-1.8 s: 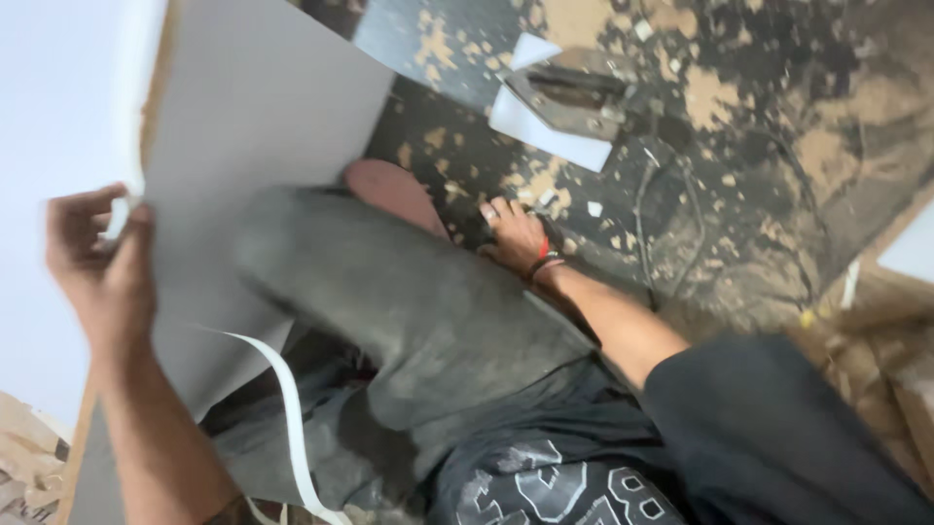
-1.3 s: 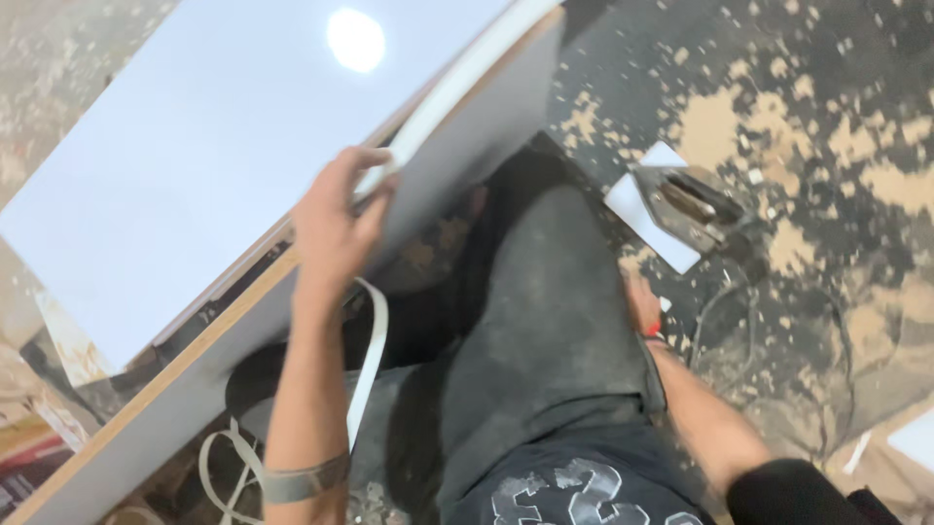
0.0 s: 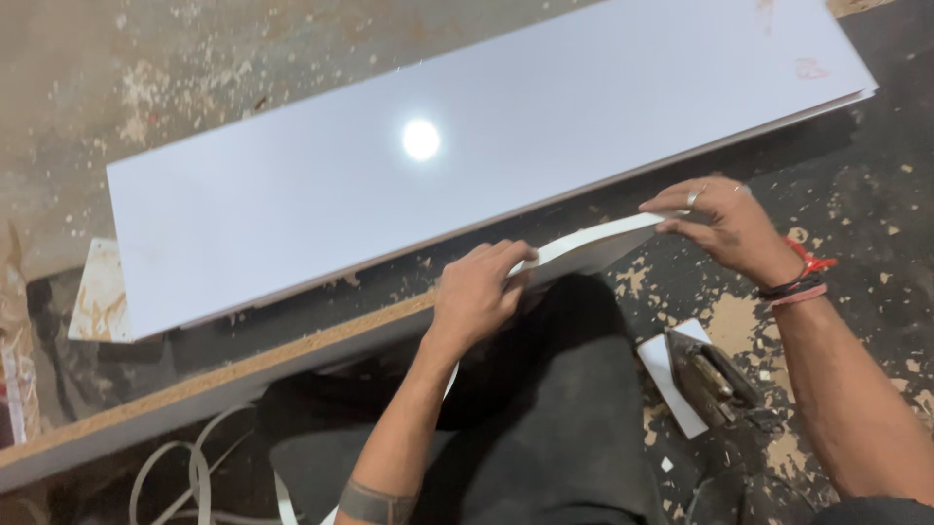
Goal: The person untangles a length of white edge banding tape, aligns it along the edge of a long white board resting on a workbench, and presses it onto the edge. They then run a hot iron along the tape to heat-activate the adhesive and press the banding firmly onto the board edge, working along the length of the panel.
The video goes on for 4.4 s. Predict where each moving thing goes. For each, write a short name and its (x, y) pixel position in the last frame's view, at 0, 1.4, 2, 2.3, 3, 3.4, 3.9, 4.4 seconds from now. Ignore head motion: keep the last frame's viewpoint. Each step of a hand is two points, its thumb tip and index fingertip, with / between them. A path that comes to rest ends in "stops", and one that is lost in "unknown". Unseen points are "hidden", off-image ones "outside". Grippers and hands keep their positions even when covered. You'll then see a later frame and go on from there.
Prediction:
old electric iron: (712, 381) (712, 381) (712, 381) (712, 381) (698, 379) (754, 342) (728, 219) (721, 215)
long white laminated board: (299, 357) (280, 369) (332, 344) (349, 343) (336, 351) stops
white edge banding tape: (518, 267) (395, 327) (459, 285) (445, 289) (435, 290) (437, 289) (441, 288) (445, 288)
left hand: (529, 273)/(530, 258) (119, 383)/(106, 381) (611, 237)/(612, 223) (592, 246)/(591, 239) (591, 242)/(586, 237) (598, 237)/(593, 232) (597, 239)/(593, 233) (603, 240)/(600, 236)
right hand: (655, 229)/(644, 206) (669, 233)/(657, 211) (649, 227)/(640, 203) (730, 224)/(729, 207) (680, 347)/(685, 342) (778, 287)/(770, 304) (758, 137)/(752, 147) (723, 127)/(734, 133)

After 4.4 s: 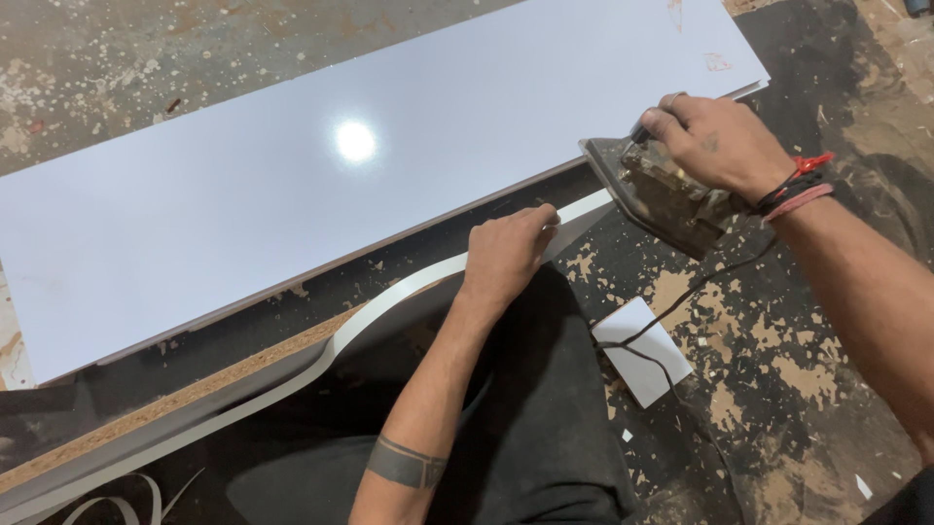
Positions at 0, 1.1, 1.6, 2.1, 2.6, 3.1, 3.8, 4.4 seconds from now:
old electric iron: (660, 194) (555, 231) (608, 201) (607, 197) (532, 244) (475, 258) (586, 202) (619, 186)
long white laminated board: (292, 365) (284, 362) (269, 371) (268, 368) (271, 370) (251, 375) (260, 374) (259, 378)
white edge banding tape: (401, 289) (372, 311) (358, 323) (349, 320) (363, 330) (331, 381) (330, 346) (353, 343)
left hand: (553, 228)/(549, 224) (482, 263)/(484, 238) (475, 264)/(477, 244) (471, 264)/(472, 244) (464, 269)/(453, 269) (427, 281)/(416, 270) (416, 290)/(406, 280) (496, 273)/(481, 247)
right hand: (651, 115)/(659, 120) (539, 151)/(556, 160) (601, 117)/(607, 128) (603, 116)/(616, 124) (499, 177)/(519, 180) (459, 190)/(484, 193) (579, 123)/(584, 128) (609, 103)/(633, 110)

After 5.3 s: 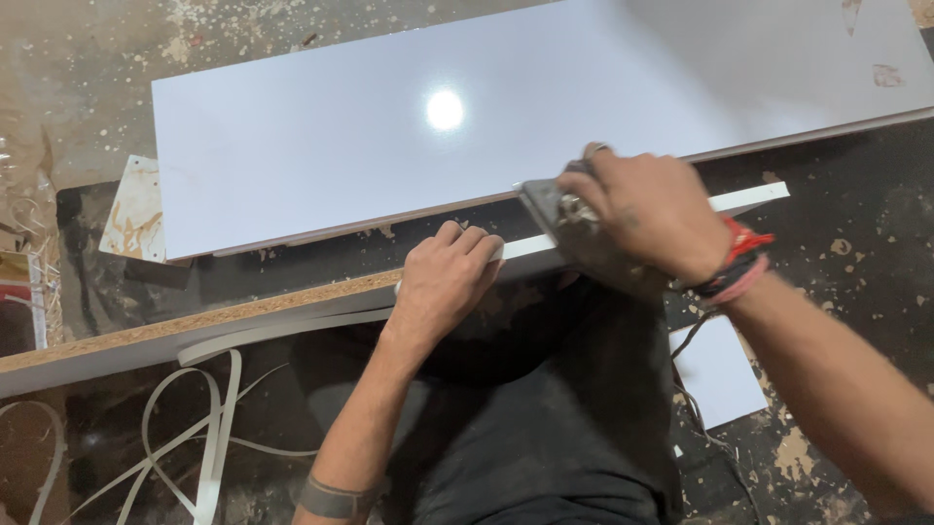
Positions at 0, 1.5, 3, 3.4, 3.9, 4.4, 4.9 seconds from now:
old electric iron: (591, 236) (531, 251) (519, 248) (517, 248) (716, 203) (561, 243) (600, 227)
long white laminated board: (343, 299) (329, 302) (333, 301) (327, 301) (330, 303) (328, 302) (315, 306)
white edge banding tape: (400, 292) (396, 277) (370, 289) (364, 289) (366, 289) (364, 285) (353, 285)
left hand: (497, 259)/(491, 250) (473, 266)/(465, 247) (445, 270)/(436, 251) (436, 272)/(431, 254) (432, 273)/(428, 255) (424, 276)/(420, 257) (402, 278)/(397, 260)
right hand: (569, 179)/(592, 173) (499, 204)/(529, 190) (479, 192)/(514, 182) (481, 195)/(518, 183) (715, 124)/(730, 127) (543, 198)/(547, 191) (593, 189)/(581, 170)

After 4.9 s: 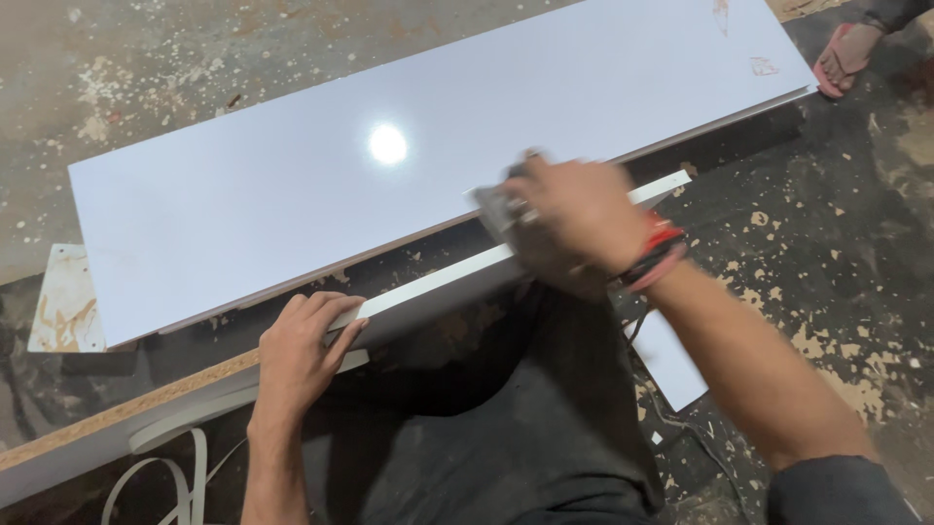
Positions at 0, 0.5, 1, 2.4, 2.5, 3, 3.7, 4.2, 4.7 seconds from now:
old electric iron: (540, 238) (694, 178) (485, 263) (722, 361) (726, 449) (670, 360) (676, 335) stops
long white laminated board: (277, 365) (281, 362) (283, 361) (269, 359) (271, 359) (251, 367) (265, 378) (289, 375) (292, 370)
white edge banding tape: (314, 335) (316, 335) (327, 332) (295, 333) (293, 339) (274, 344) (307, 346) (340, 341) (349, 331)
left hand: (362, 319)/(355, 302) (364, 319)/(357, 302) (381, 312)/(373, 297) (329, 333)/(320, 312) (320, 338)/(311, 318) (301, 343)/(291, 326) (335, 343)/(328, 323) (370, 331)/(359, 314) (374, 327)/(366, 310)
right hand: (529, 203)/(515, 187) (680, 101)/(705, 111) (449, 222)/(471, 204) (709, 329)/(715, 325) (706, 394)/(713, 396) (656, 329)/(668, 333) (612, 152)/(600, 160) (361, 297)/(361, 259) (633, 161)/(623, 161)

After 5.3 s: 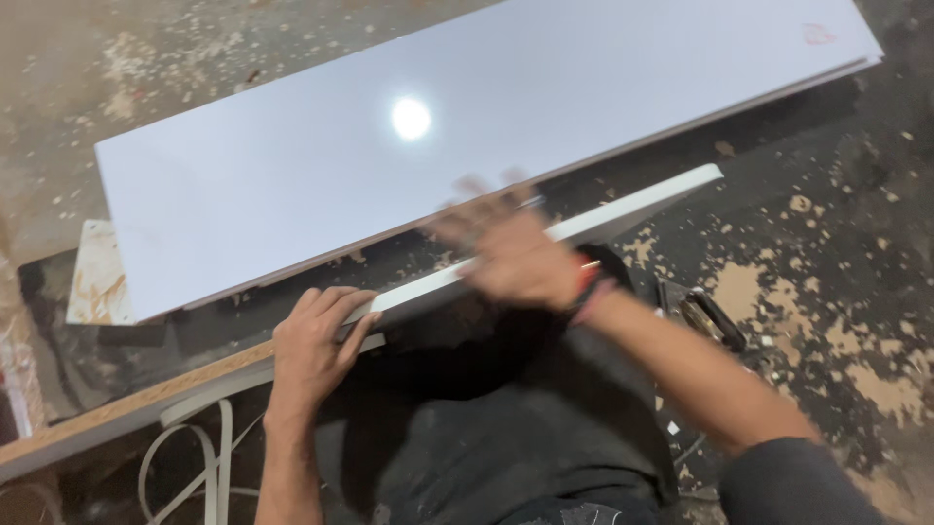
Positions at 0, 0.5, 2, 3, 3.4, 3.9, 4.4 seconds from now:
white edge banding tape: (350, 314) (348, 314) (332, 317) (341, 319) stops
left hand: (376, 312)/(369, 295) (372, 313)/(365, 295) (355, 314)/(348, 299) (365, 316)/(359, 301) stops
right hand: (466, 275)/(440, 220) (645, 139)/(654, 102) (708, 162)/(710, 168) (714, 162)/(714, 163) (713, 160)/(710, 165) (705, 152)/(701, 161) (709, 162)/(707, 160)

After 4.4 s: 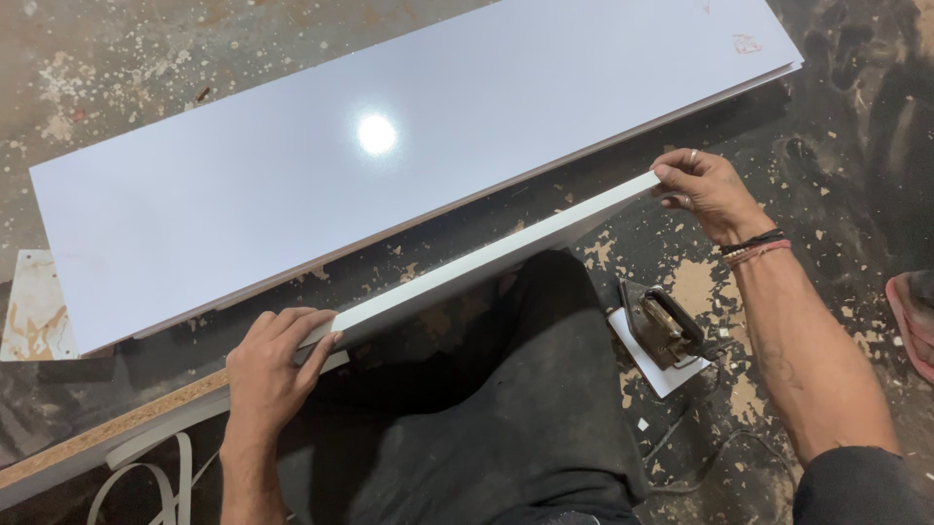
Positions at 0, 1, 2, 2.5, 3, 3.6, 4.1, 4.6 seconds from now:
long white laminated board: (255, 379) (257, 376) (275, 368) (271, 365) (286, 351) (355, 324) (430, 292) (414, 302)
white edge banding tape: (311, 335) (313, 338) (332, 327) (330, 326) (207, 375) (154, 399) (386, 307) (362, 317)
left hand: (336, 333)/(329, 316) (337, 337)/(330, 319) (360, 324)/(349, 308) (350, 333)/(340, 303) (241, 370)/(223, 354) outside (505, 267)/(503, 246) (482, 263)/(478, 254)
right hand: (659, 168)/(657, 167) (594, 142)/(581, 143) (582, 169)/(584, 144) (367, 326)/(348, 271) (488, 250)/(475, 226) (602, 202)/(599, 182) (622, 202)/(624, 172) (639, 300)/(653, 304)

